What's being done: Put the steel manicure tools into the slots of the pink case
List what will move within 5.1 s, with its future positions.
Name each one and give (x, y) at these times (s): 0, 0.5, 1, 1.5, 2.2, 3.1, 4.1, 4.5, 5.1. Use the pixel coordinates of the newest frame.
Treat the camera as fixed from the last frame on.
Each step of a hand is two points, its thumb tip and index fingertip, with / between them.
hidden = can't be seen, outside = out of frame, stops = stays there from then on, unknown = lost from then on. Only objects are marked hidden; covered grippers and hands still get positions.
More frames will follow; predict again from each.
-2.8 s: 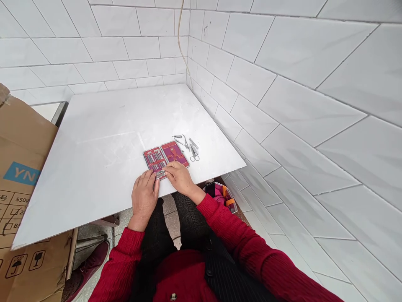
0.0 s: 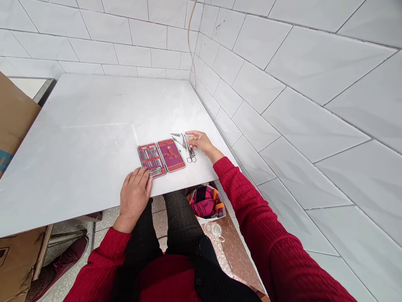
flat steel nail file: (187, 143) (174, 144) (174, 146) (174, 148) (175, 152) stops
right hand: (185, 142)/(185, 136) (172, 142)/(172, 137) (172, 142)/(171, 139) (175, 142)/(170, 142) (179, 146)/(171, 148) (180, 151)/(172, 150) (182, 155)/(175, 150) stops

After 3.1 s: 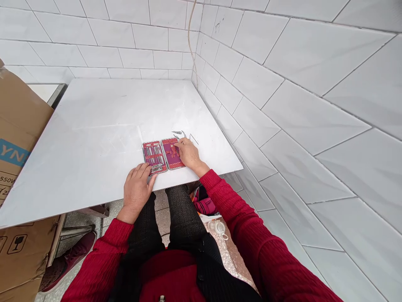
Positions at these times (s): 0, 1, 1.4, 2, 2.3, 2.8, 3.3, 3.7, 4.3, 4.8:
thin steel manicure pick: (194, 139) (194, 139) (194, 139) (194, 139) (195, 138) (195, 136) (181, 136) (176, 142) stops
right hand: (181, 149)/(173, 147) (182, 152)/(176, 148) (182, 152)/(174, 148) (181, 153)/(174, 149) (186, 145)/(182, 141) (197, 139)/(196, 138) (185, 140)/(182, 138) (178, 143)/(173, 137) (178, 143)/(173, 138) (176, 144)/(173, 143)

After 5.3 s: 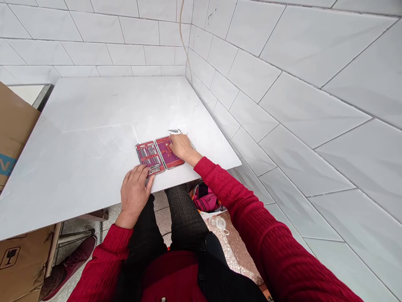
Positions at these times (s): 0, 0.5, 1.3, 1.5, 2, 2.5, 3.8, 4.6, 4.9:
slim steel tweezers: (183, 136) (183, 136) (183, 136) (183, 136) (183, 136) (183, 136) (174, 139) (174, 143) (174, 143)
right hand: (171, 143)/(171, 143) (169, 143)/(169, 143) (170, 144)/(169, 141) (170, 144)/(170, 143) (174, 146)/(172, 149) (190, 143)/(190, 142) (171, 133)/(176, 139) (172, 142)/(174, 144) (168, 140)/(168, 134)

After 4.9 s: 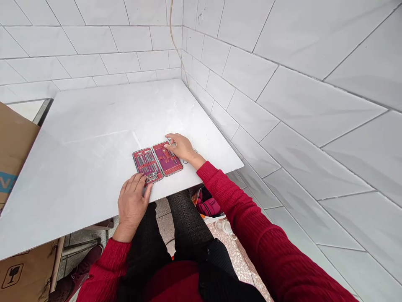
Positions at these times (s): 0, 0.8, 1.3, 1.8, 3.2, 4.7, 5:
left hand: (151, 185)/(148, 177) (151, 185)/(148, 176) (151, 185)/(148, 177) (151, 185)/(149, 177) (151, 185)/(148, 177) (150, 186)/(147, 177) (151, 174)/(152, 167)
right hand: (165, 146)/(165, 140) (168, 146)/(167, 145) (170, 147)/(168, 146) (170, 147)/(168, 145) (171, 144)/(168, 140) (179, 139)/(180, 139) (180, 134)/(178, 129)

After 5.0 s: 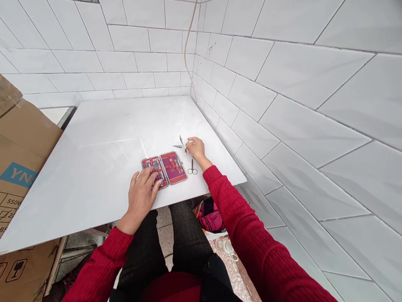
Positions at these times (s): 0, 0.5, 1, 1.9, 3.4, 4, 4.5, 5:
steel cuticle nipper: (183, 145) (173, 148) (174, 156) (175, 160) (172, 164) stops
left hand: (159, 180)/(160, 173) (170, 160)/(173, 157) (171, 160)/(173, 163) (165, 161)/(168, 161) (160, 161)/(164, 162) (163, 162)/(167, 162) stops
right hand: (188, 145)/(186, 140) (178, 146)/(176, 138) (176, 149)/(173, 141) (175, 148)/(173, 155) (181, 144)/(180, 148) (178, 146)/(177, 147) stops

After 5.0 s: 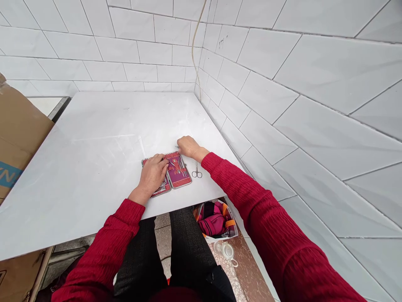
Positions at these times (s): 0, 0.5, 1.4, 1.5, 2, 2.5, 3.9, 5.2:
short pointed steel tool: (178, 147) (176, 148) (171, 156) (171, 156) (170, 158) hidden hidden hidden
large steel nail clipper: (202, 162) (202, 162) hidden hidden hidden (201, 160) (199, 164) (172, 171)
left hand: (167, 164)/(170, 165) (167, 164)/(172, 162) (169, 164)/(173, 163) (169, 164)/(173, 162) (168, 165)/(172, 161) (160, 166)/(165, 163) (151, 198)/(154, 192) (151, 200)/(154, 194)
right hand: (180, 148)/(180, 148) (180, 150)/(179, 150) (175, 155)/(174, 155) (174, 155)/(173, 156) (171, 156)/(171, 158) (206, 164)/(206, 165) (201, 167)/(204, 169) (172, 174)/(173, 174)

